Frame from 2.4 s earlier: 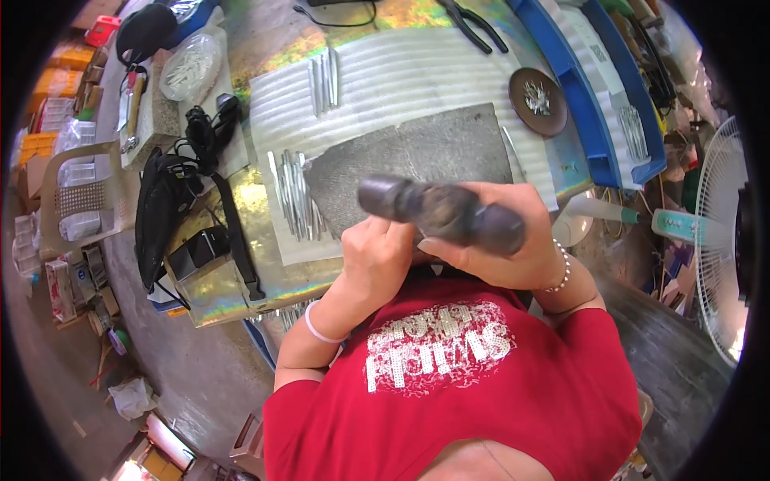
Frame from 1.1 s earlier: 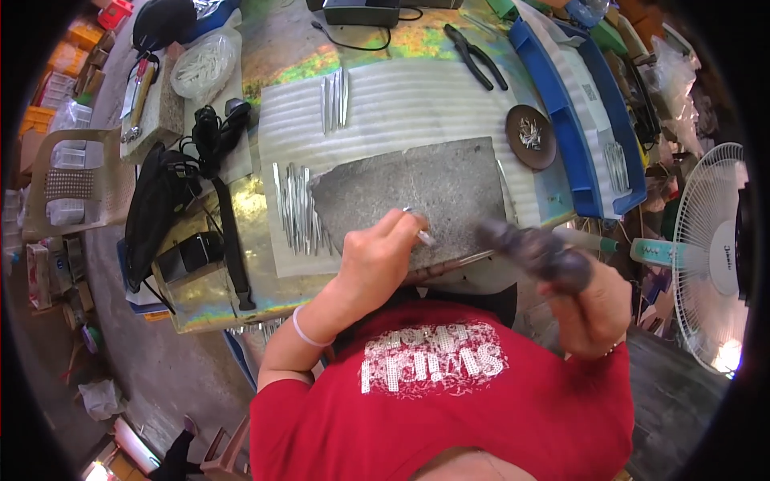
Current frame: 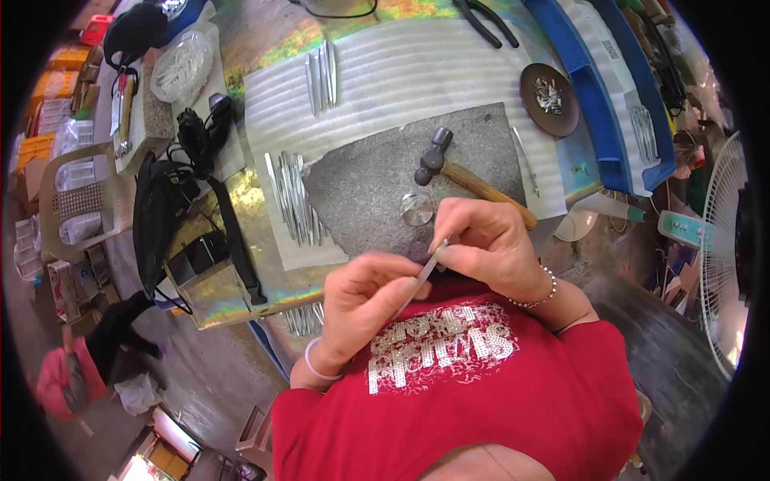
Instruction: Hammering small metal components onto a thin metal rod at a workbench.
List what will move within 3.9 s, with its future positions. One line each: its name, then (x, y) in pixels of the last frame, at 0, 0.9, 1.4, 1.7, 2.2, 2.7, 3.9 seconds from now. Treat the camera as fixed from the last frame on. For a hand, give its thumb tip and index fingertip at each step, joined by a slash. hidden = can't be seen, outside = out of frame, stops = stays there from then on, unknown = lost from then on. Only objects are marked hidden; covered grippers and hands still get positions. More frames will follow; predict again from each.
thin silver metal rod: (422, 277) (412, 281) (410, 289) (417, 291) (365, 253) (392, 269) (429, 249)
slim silver rod with fittings: (526, 161) (526, 161) (526, 161) (526, 161) (523, 143) (545, 155) (435, 246)
left hand: (408, 280)/(410, 269) (413, 279)/(409, 272) (409, 284)/(419, 275) (412, 278)/(427, 268) (360, 266)/(360, 252) (386, 259)/(395, 236) (421, 265)/(414, 256)
right hand: (441, 254)/(440, 247) (407, 244)/(404, 245) (397, 259)/(402, 249) (409, 251)/(411, 243) (529, 162)/(534, 144) (548, 167)/(552, 154) (424, 259)/(432, 247)

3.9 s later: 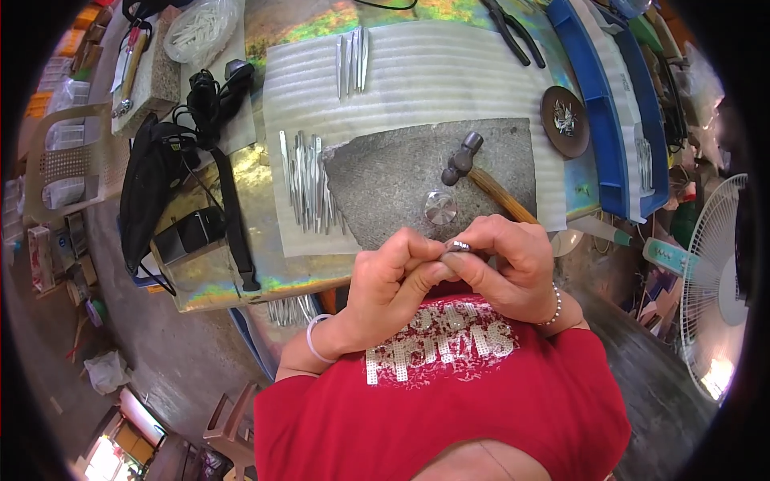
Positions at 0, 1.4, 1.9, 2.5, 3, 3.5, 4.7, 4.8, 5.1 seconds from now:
thin silver metal rod: (452, 249) (475, 305) (497, 300) (471, 289) (462, 286) (473, 278) (390, 197) (390, 197) (391, 207)
slim silver rod with fittings: (462, 247) (484, 293) (505, 292) (477, 284) (469, 281) (479, 272) (543, 179) stops
left hand: (441, 263)/(435, 255) (498, 297)/(477, 286) (524, 288)/(501, 282) (476, 275)/(468, 272) (465, 268)/(460, 263) (483, 263)/(470, 260) (423, 210)/(422, 203) stops
right hand: (450, 258)/(459, 247) (508, 242)/(505, 253) (531, 240)/(530, 254) (477, 229)/(485, 247) (465, 220)/(476, 241) (481, 218)/(486, 234) (510, 207)/(513, 177) (512, 207)/(513, 177) (510, 222)/(510, 192)

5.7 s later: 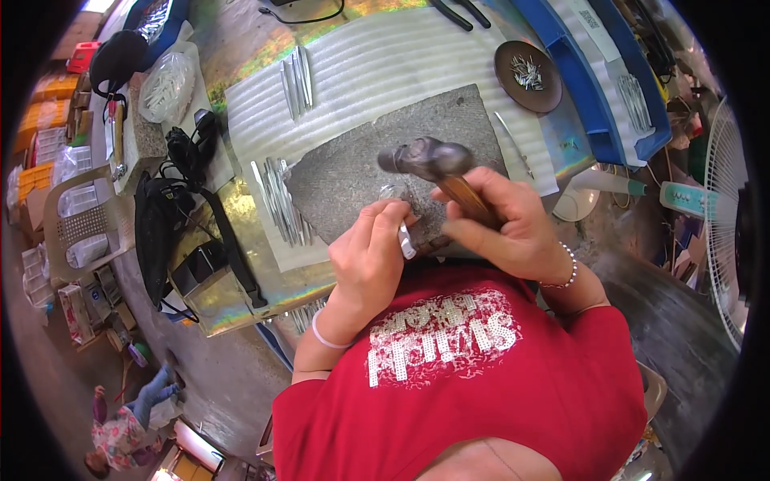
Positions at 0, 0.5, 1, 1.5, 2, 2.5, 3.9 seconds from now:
ball-peen hammer with wooden handle: (440, 171) (436, 222) (491, 261) (455, 168) (432, 151) stops
thin silver metal rod: (405, 239) (414, 223) (412, 222) (309, 211) (336, 219) (403, 247) (401, 250)
left hand: (398, 216)/(404, 204) (396, 224)/(404, 213) (398, 214)/(405, 207) (353, 217)/(361, 214) (354, 223)/(357, 217) (391, 259)/(389, 247) (405, 261)/(404, 251)
right hand: (451, 231)/(445, 192) (488, 270)/(461, 219) (531, 314)/(522, 272) (497, 208)/(481, 163) (420, 247)/(407, 207) (418, 223)/(411, 216) (406, 222)/(396, 205)

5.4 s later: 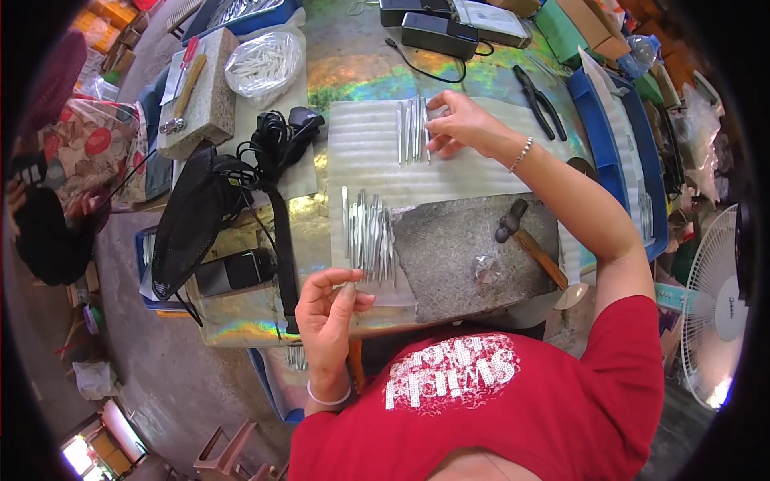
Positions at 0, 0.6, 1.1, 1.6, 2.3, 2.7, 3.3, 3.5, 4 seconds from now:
ball-peen hammer with wooden handle: (523, 237) (523, 237) (523, 237) (523, 237) (533, 242) (535, 252) (544, 257) (608, 216) (589, 173)
thin silver metal rod: (345, 216) (345, 216) (345, 216) (345, 216) (345, 216) (344, 217) (317, 212) (317, 243) (414, 286)
left hand: (349, 289)/(345, 274) (337, 265)/(333, 254) (446, 135)/(428, 90) (415, 118)/(399, 76) (334, 258)/(331, 249) (338, 234)/(334, 218) (313, 239)/(309, 208) (319, 263)/(306, 221) (415, 286)/(411, 274)
right hand: (428, 125)/(431, 111) (546, 233)/(545, 216) (526, 263)/(530, 232) (528, 258)/(530, 228) (533, 261)/(535, 239) (530, 267)/(534, 254) (535, 271)/(540, 259) (587, 235)/(586, 226) (582, 192)/(586, 192)

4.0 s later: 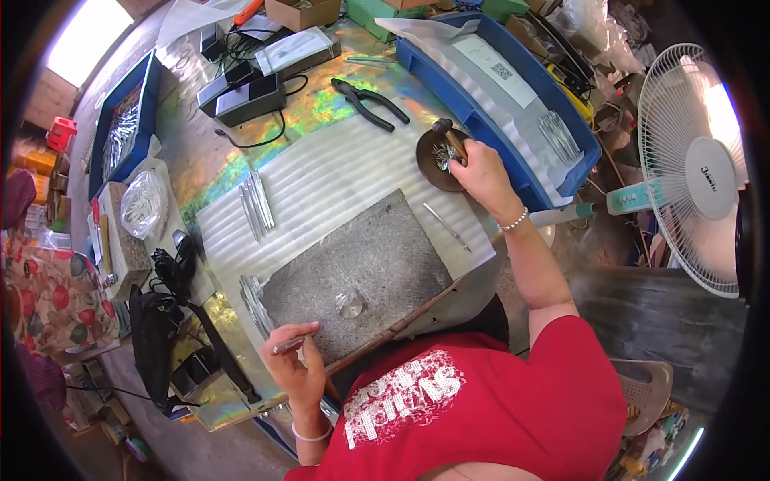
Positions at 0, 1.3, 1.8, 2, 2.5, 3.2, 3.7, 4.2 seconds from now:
ball-peen hammer with wooden handle: (451, 137) (437, 193) (363, 304) (363, 301) (353, 331) (341, 293) (384, 268) (385, 269)
thin silver metal rod: (292, 344) (311, 330) (313, 332) (313, 332) (302, 337) (287, 334) (313, 322) (316, 323)
left hand: (309, 338)/(291, 333) (327, 348)/(327, 332) (317, 334)/(326, 325) (316, 333)/(326, 324) (316, 335)/(323, 328) (315, 330)/(313, 325) (342, 313)/(342, 308) (341, 313)/(341, 308)
right hand: (457, 159)/(465, 156) (428, 235)/(428, 232) (359, 341)/(358, 332) (357, 341)/(356, 332) (350, 340)/(348, 327) (371, 315)/(355, 276) (396, 289)/(395, 274) (394, 290)/(392, 276)

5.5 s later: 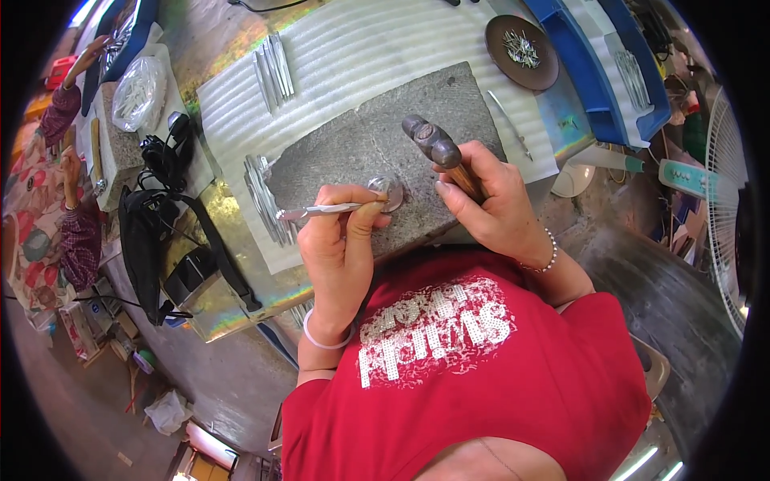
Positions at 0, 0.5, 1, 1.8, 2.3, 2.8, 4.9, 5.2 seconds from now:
ball-peen hammer with wooden handle: (443, 154) (442, 155) (450, 145) (418, 207) (460, 267) (471, 293) (411, 156) (411, 156)
thin silver metal rod: (332, 209) (332, 212) (375, 231) (394, 217) (406, 208) (411, 206) (390, 228) (407, 234)
slim silver rod with fittings: (510, 124) (510, 124) (510, 124) hidden hidden hidden (510, 211) (455, 250)
left hand: (374, 204)/(373, 198) (371, 203)/(372, 199) (380, 212)/(385, 200) (401, 221)/(403, 208) (389, 206)/(399, 200) (393, 209)/(399, 201) (393, 237)/(406, 213) (409, 247)/(405, 203)
right hand: (445, 187)/(444, 165) (444, 186)/(444, 165) (447, 186)/(443, 161) (446, 255)/(432, 211) (525, 295)/(507, 270) (537, 326)/(525, 304) (512, 194)/(500, 184) (448, 232)/(429, 220)

